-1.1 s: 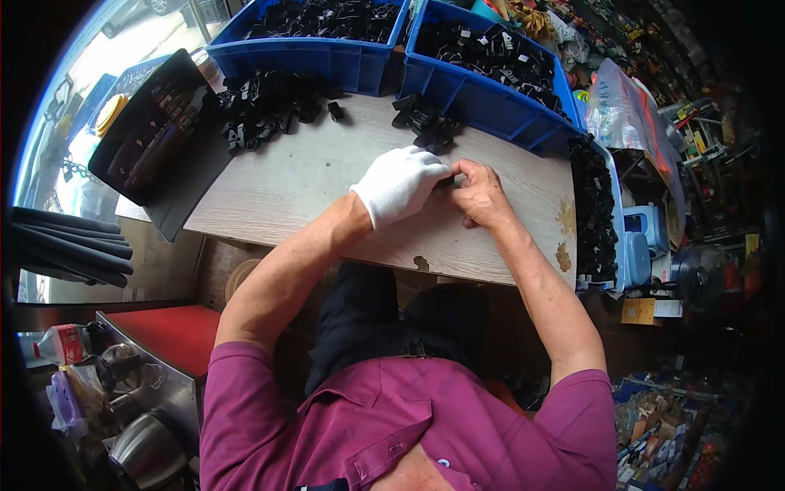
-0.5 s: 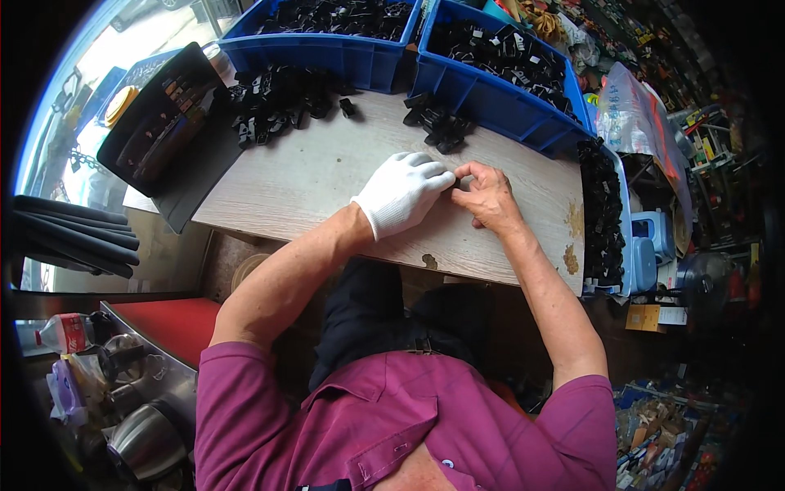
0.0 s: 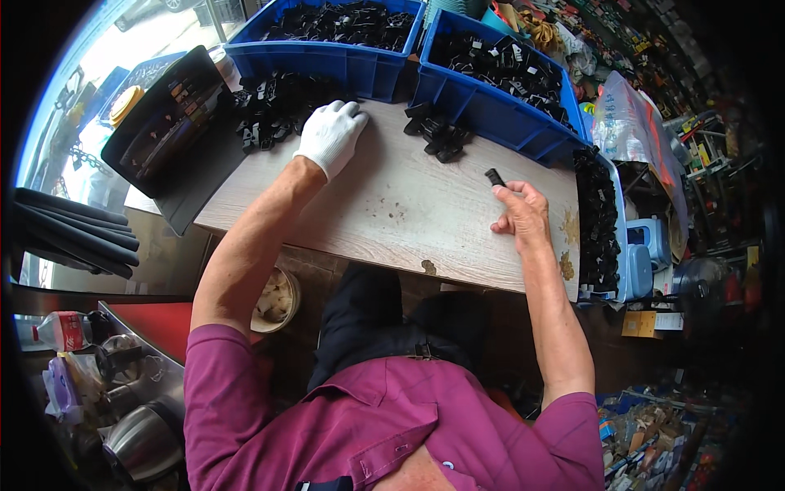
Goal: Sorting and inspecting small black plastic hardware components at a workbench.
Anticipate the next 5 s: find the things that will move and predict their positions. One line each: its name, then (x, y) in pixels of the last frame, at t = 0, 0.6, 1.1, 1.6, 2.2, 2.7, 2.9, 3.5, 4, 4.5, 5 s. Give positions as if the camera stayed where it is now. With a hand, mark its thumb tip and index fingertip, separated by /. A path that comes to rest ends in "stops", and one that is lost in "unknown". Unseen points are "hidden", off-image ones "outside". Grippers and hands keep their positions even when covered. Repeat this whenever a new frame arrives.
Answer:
black plastic housing: (359, 112) (398, 149) (397, 148) (398, 148) (395, 147) (418, 152) (428, 158) (435, 174) (437, 180) (434, 188) (422, 177)
black plastic housing: hidden (333, 141) (338, 140) (338, 140) (338, 140) (338, 140) (338, 140) (338, 140) (338, 140) (338, 140) (351, 141)
small black plastic insert: hidden hidden hidden (456, 155) (442, 158) (432, 160) (434, 165) (438, 176) (439, 181) (435, 189) (425, 178)
left hand: (350, 129)/(360, 119) (383, 153)/(391, 150) (383, 152)/(387, 153) (386, 151)/(388, 152) (384, 151)/(392, 144) (416, 158)/(419, 141) (415, 165)/(422, 146) (416, 175)/(432, 160) (422, 178)/(439, 170) (414, 191)/(431, 180) (378, 160)/(393, 140)
right hand: (498, 185)/(503, 186) (485, 172)/(492, 156) (452, 165)/(458, 143) (445, 168)/(450, 150) (433, 170)/(438, 154) (426, 166)/(430, 161) (423, 173)/(426, 164) (425, 186)/(422, 171) (424, 190)/(428, 178) (422, 198)/(426, 183) (418, 188)/(428, 179)

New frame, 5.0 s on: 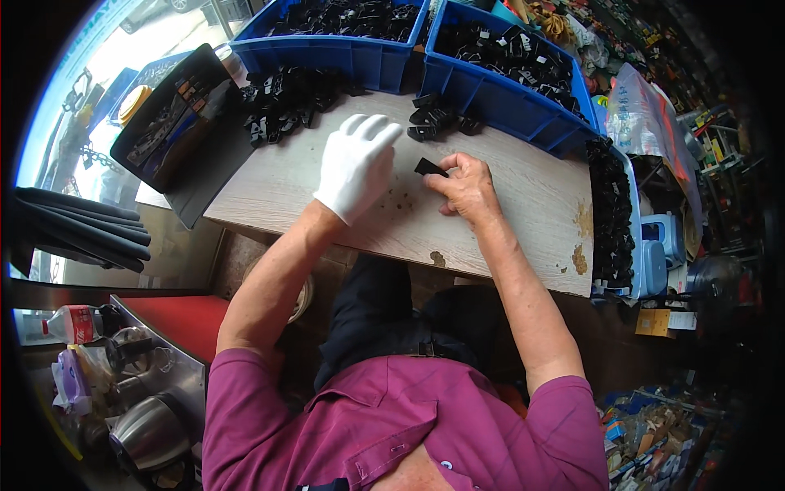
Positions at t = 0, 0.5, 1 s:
black plastic housing: (429, 168) (475, 163) hidden
black plastic housing: (356, 133) (370, 133) (385, 133)
small black plastic insert: (433, 169) (476, 165) hidden
left hand: (384, 152)/(398, 131) (367, 139)/(386, 121) (364, 132)/(386, 121)
right hand: (425, 180)/(436, 170) (473, 169)/(481, 169) (584, 173)/(584, 179)

